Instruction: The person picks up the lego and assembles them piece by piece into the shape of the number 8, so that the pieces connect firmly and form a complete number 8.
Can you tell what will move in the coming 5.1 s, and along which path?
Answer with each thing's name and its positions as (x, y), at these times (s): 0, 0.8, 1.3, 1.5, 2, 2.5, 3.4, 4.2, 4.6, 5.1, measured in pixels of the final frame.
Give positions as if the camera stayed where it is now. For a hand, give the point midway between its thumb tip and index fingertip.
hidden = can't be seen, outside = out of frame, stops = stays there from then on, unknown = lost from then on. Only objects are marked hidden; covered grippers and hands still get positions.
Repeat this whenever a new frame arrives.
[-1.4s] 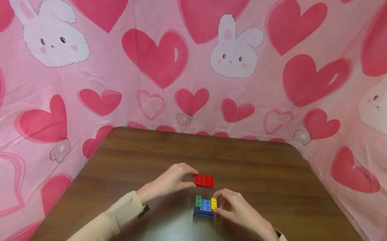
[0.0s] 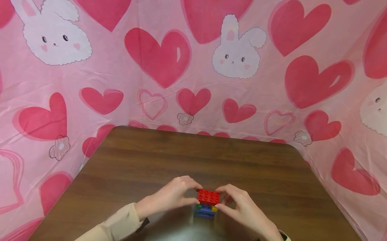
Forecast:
red lego brick: (209, 197) (208, 200) (208, 200) (208, 200) (208, 200) (208, 200) (208, 200) (208, 192) (206, 184) (204, 175)
blue, green and yellow lego stack: (206, 210) (206, 210) (206, 210) (206, 210) (206, 210) (206, 210) (206, 210) (206, 207) (205, 202) (203, 193)
left hand: (201, 200) (201, 203) (200, 203) (201, 203) (201, 204) (201, 205) (201, 205) (202, 197) (200, 187) (197, 176)
right hand: (216, 203) (215, 206) (214, 205) (214, 205) (215, 204) (215, 205) (215, 205) (214, 196) (212, 186) (210, 177)

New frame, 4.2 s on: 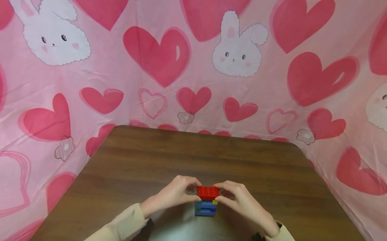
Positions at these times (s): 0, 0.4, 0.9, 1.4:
red lego brick: (208, 193) (206, 184) (204, 175) hidden
blue, green and yellow lego stack: (206, 208) (204, 203) (203, 193) hidden
left hand: (202, 198) (200, 187) (197, 176) unknown
right hand: (214, 196) (212, 187) (210, 177) unknown

